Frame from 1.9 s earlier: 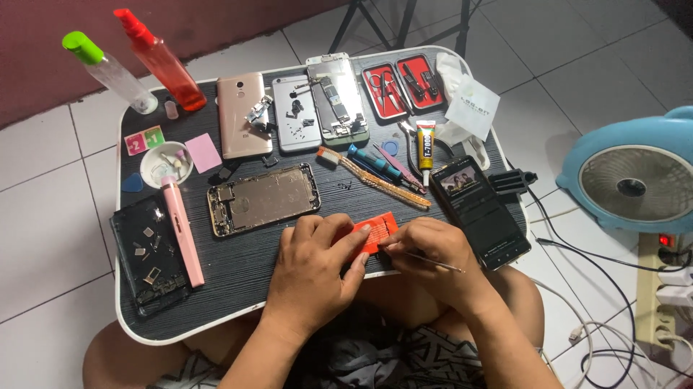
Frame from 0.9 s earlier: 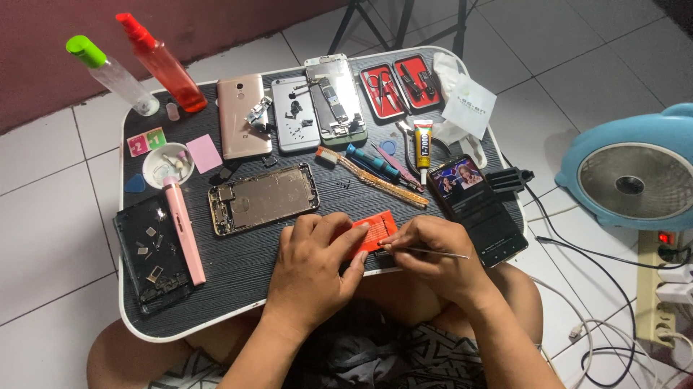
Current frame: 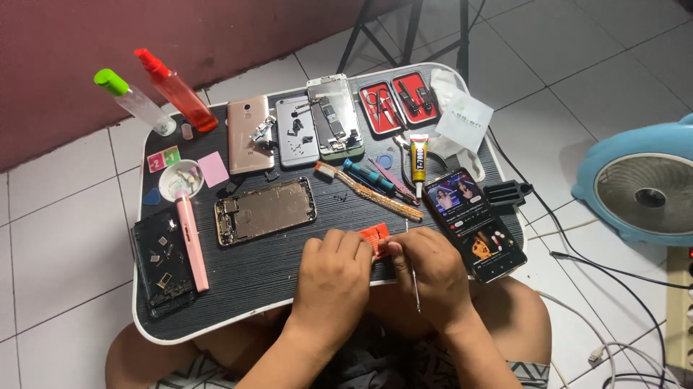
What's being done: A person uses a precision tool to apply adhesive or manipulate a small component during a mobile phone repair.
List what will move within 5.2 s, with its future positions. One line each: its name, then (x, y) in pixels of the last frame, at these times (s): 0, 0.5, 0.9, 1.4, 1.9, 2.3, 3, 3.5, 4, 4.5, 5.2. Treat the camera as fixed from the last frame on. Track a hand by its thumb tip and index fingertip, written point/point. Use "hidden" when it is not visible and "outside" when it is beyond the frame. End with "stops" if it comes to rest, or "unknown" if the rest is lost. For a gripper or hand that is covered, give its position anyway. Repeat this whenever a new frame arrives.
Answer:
left hand: (365, 259)/(362, 251) (366, 255)/(364, 251) (367, 250)/(364, 251) (365, 249)/(369, 245) (372, 254)/(368, 252) (374, 250)/(368, 252) (376, 258)/(376, 250) (377, 248)/(371, 248) (379, 252)/(376, 243) (381, 247)/(374, 248) (381, 249)/(380, 245)
right hand: (389, 247)/(388, 245) (389, 244)/(388, 244) (372, 261)/(387, 262) (382, 249)/(407, 263) (384, 246)/(410, 263) (378, 260)/(406, 267) (387, 249)/(417, 264) (382, 256)/(411, 263) (386, 247)/(417, 262) (386, 252)/(415, 263) (385, 249)/(412, 267)

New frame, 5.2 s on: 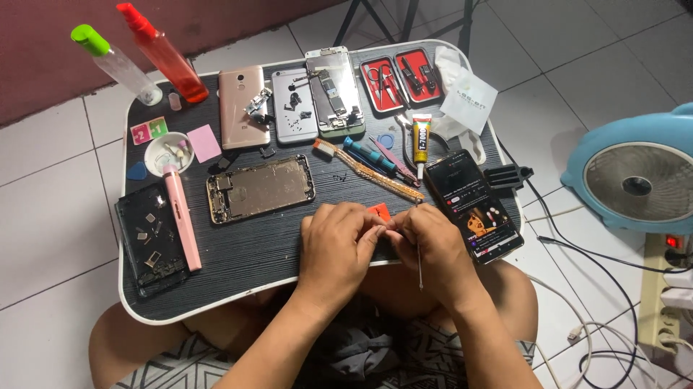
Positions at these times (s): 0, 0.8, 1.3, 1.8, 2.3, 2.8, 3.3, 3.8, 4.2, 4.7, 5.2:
thin metal precision tool: (418, 249) (426, 247) (412, 244) (418, 244) (411, 241) (414, 239) (413, 241) (418, 234) (412, 234) (405, 206) (447, 254)
left hand: (384, 230)/(382, 227) (379, 231)/(375, 229) (377, 224)/(370, 225) (382, 235)/(377, 223) (376, 219)/(370, 221) (375, 228)/(374, 218) (373, 218)/(370, 218) (373, 220)/(375, 207) (372, 217)/(372, 211) (325, 180)/(332, 180) (333, 173)/(331, 171)
right hand: (388, 230)/(416, 249) (390, 228)/(421, 249) (385, 231)/(411, 247) (390, 223)/(415, 244) (380, 231)/(409, 243) (382, 219)/(408, 241) (379, 232)/(408, 244) (387, 214)/(412, 235) (382, 214)/(408, 237) (375, 175)/(372, 179) (439, 228)/(426, 223)

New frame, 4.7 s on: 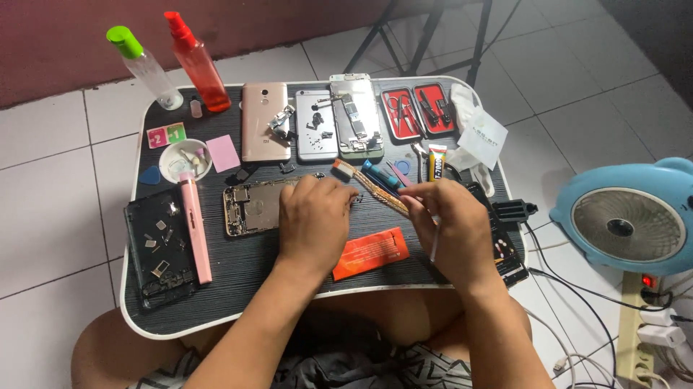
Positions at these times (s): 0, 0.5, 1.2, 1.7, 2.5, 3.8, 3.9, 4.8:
thin metal precision tool: (436, 229) (476, 278) (439, 272) (437, 258) (433, 263) stops
flat orange packet: (369, 253) (369, 253) (393, 244) stops
left hand: (351, 195)/(357, 195) (361, 189)/(359, 186) (389, 267)/(388, 232) stops
right hand: (408, 196)/(407, 199) (474, 253)/(452, 246) (425, 259)/(422, 232) (417, 253)/(416, 242) (415, 262)/(418, 254) (415, 261)/(417, 251) (413, 260)/(414, 246) (413, 264)/(418, 255)

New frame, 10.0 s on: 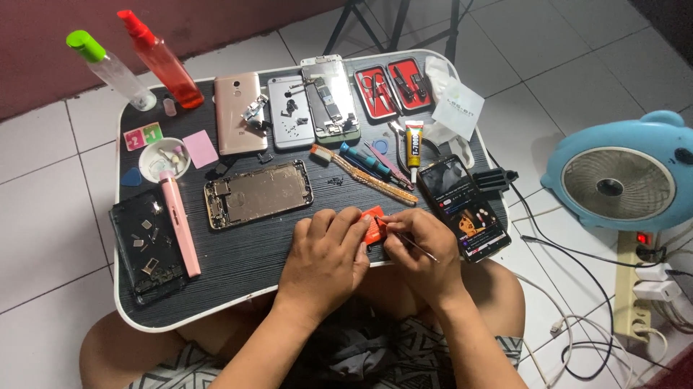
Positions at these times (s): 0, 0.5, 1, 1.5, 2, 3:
thin metal precision tool: (408, 239) (412, 241) (414, 241) (469, 260) (510, 242) (516, 244)
left hand: (365, 246)/(368, 218) (365, 246)/(369, 218) (366, 245)/(369, 218) (363, 250)/(371, 209) (364, 253)/(374, 217) (373, 209)/(367, 213)
right hand: (388, 233)/(392, 233) (391, 233)/(394, 233) (394, 233)/(395, 235) (438, 237)/(421, 222) (502, 227)/(483, 214) (524, 227)/(497, 216)

